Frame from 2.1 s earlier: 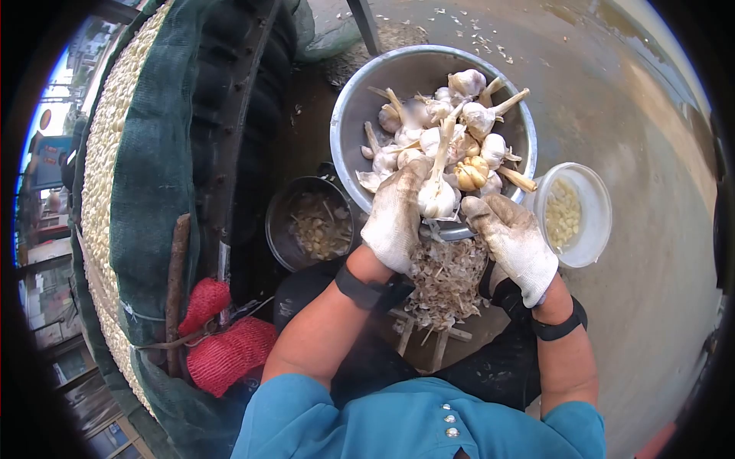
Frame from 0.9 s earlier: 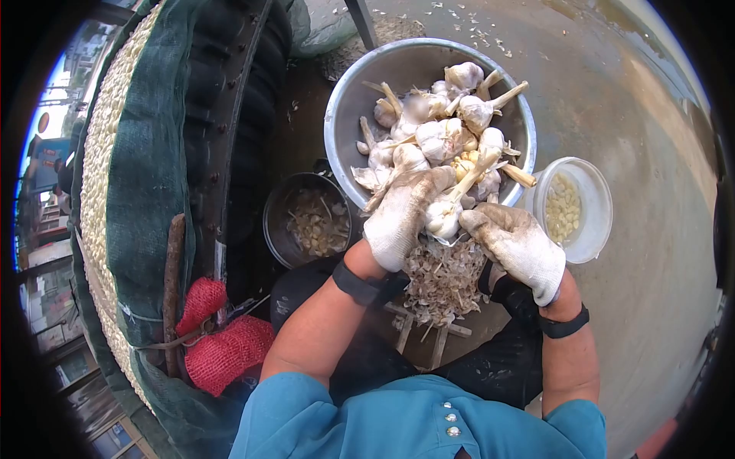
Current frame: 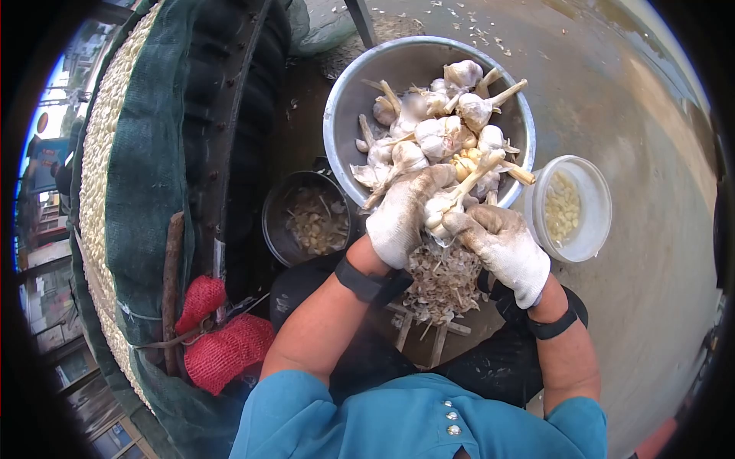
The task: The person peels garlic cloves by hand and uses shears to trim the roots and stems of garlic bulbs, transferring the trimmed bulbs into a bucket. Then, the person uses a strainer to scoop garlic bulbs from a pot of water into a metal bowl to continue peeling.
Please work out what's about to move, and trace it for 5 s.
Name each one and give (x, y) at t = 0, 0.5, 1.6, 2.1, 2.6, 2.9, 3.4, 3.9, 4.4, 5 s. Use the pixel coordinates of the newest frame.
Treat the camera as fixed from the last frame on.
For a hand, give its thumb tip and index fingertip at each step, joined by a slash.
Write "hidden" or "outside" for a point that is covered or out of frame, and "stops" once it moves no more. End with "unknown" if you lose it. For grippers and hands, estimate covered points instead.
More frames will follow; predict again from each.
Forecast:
garlic bulb with long stem: (443, 211) (437, 201) (439, 212) (435, 222) (458, 211) (452, 210) (449, 199) (437, 183) (439, 192) (447, 198)
left hand: (438, 172)/(462, 172) (423, 161)/(450, 165) (429, 159)/(447, 148) (471, 224)/(459, 172) (452, 174)/(472, 175) (453, 184)/(469, 171) (436, 168)/(452, 163) (419, 153)/(447, 150) (423, 158)/(439, 143) (431, 167)/(450, 156)
right hand: (450, 228)/(455, 234) (423, 261)/(437, 248) (465, 216)/(461, 213) (455, 236)/(447, 215) (477, 195)/(467, 211) (463, 199)/(461, 219) (450, 242)/(448, 231) (413, 304)/(418, 287) (471, 216)/(460, 211) (458, 217)/(454, 220)

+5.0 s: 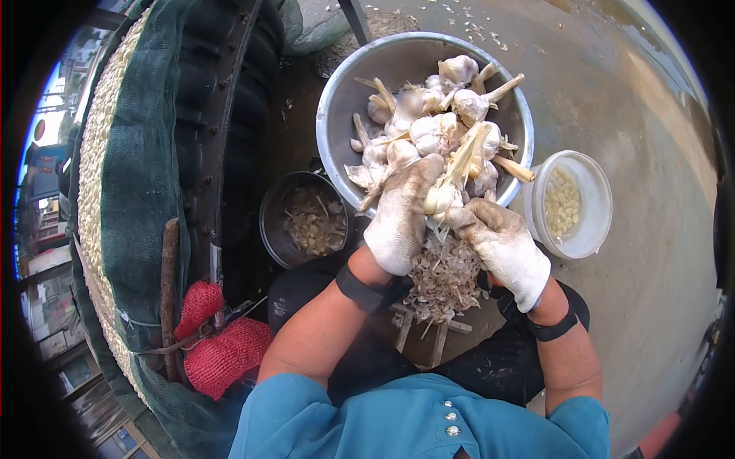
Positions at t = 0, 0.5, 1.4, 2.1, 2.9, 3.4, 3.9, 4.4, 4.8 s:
garlic bulb with long stem: (443, 199) (448, 206) (442, 193) (408, 171) (393, 176) (416, 187) (447, 211) (436, 207) (438, 211)
orange-handled shears: (489, 275) (492, 288) hidden hidden (484, 244) (474, 240) (476, 240) (487, 241) (485, 242)
left hand: (426, 167)/(446, 155) (433, 183)/(454, 175) (414, 163)/(446, 157) (404, 154)/(422, 134) (363, 151)/(398, 140) (411, 167)/(428, 152) (441, 194)/(450, 171) (424, 179)/(437, 169) (424, 182)/(440, 168)
right hand: (455, 217)/(451, 220) (466, 231)/(451, 230) (428, 247)/(456, 253) (442, 221)/(467, 209) (454, 189)/(464, 180) (470, 178)/(466, 173) (477, 178)/(467, 173) (479, 174)/(477, 181) (471, 182)/(467, 187)

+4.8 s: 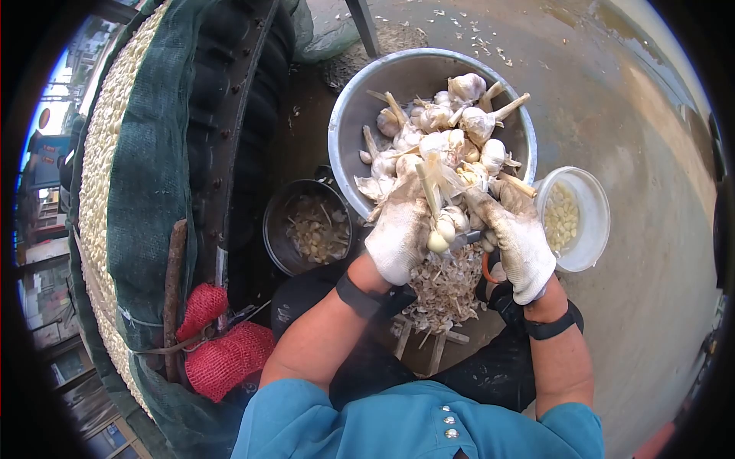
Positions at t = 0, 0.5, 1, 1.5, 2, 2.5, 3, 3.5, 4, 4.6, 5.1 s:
garlic bulb with long stem: (446, 224) (434, 222) (441, 244) (448, 244) (456, 228) (447, 234) (445, 235) (441, 240) (445, 243) (446, 242) (444, 234)
orange-handled shears: (489, 255) hidden hidden hidden (503, 237) (493, 209) (486, 208) hidden hidden hidden (504, 207)
left hand: (434, 196)/(449, 183) (425, 188)/(445, 176) (439, 212)/(453, 198) (446, 215)/(467, 213) (439, 192)/(460, 189) (448, 214)/(454, 191) (450, 211)/(455, 187) (442, 222)/(448, 201) (453, 222)/(464, 192) (459, 223)/(466, 186) (452, 214)/(461, 181)
right hand: (478, 197)/(474, 202) (485, 211)/(474, 210) (460, 229)/(450, 201) (464, 215)/(458, 207) (498, 188)/(488, 182) (475, 209)/(481, 190) (465, 217)/(481, 199) (468, 224)/(474, 216) (471, 224)/(483, 231) (472, 214)/(482, 228) (480, 218)/(482, 207)

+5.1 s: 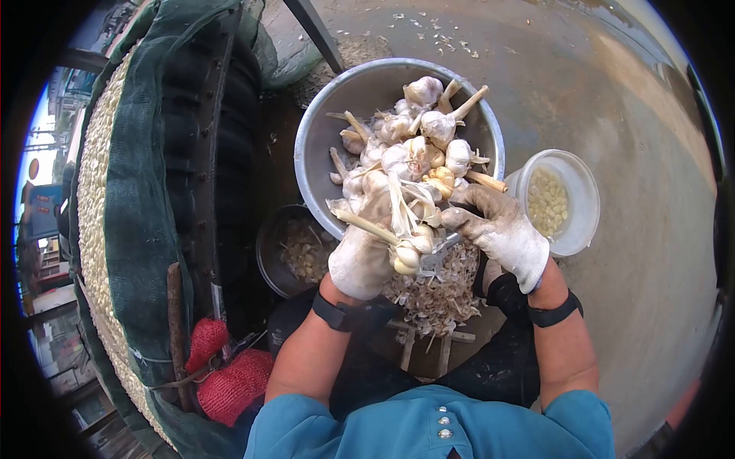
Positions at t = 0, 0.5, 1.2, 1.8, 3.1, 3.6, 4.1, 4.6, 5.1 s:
orange-handled shears: (469, 210) (462, 210) (448, 221) (448, 227) (465, 256) (461, 260) (464, 249) stops
left hand: (412, 228)/(419, 192) (410, 216)/(429, 200) (420, 217)/(431, 204) (422, 221)/(431, 211) (418, 222)/(430, 210) (423, 219)/(432, 211) (409, 211)/(431, 201) (387, 203)/(421, 201) (388, 208)/(419, 202)
right hand: (443, 225)/(448, 213) (437, 216)/(439, 202) (439, 226)/(440, 208) (438, 234)/(437, 214) (446, 203)/(442, 202) (444, 207)/(433, 202) (434, 221)/(432, 196) (440, 218)/(429, 199) (433, 219)/(426, 203)

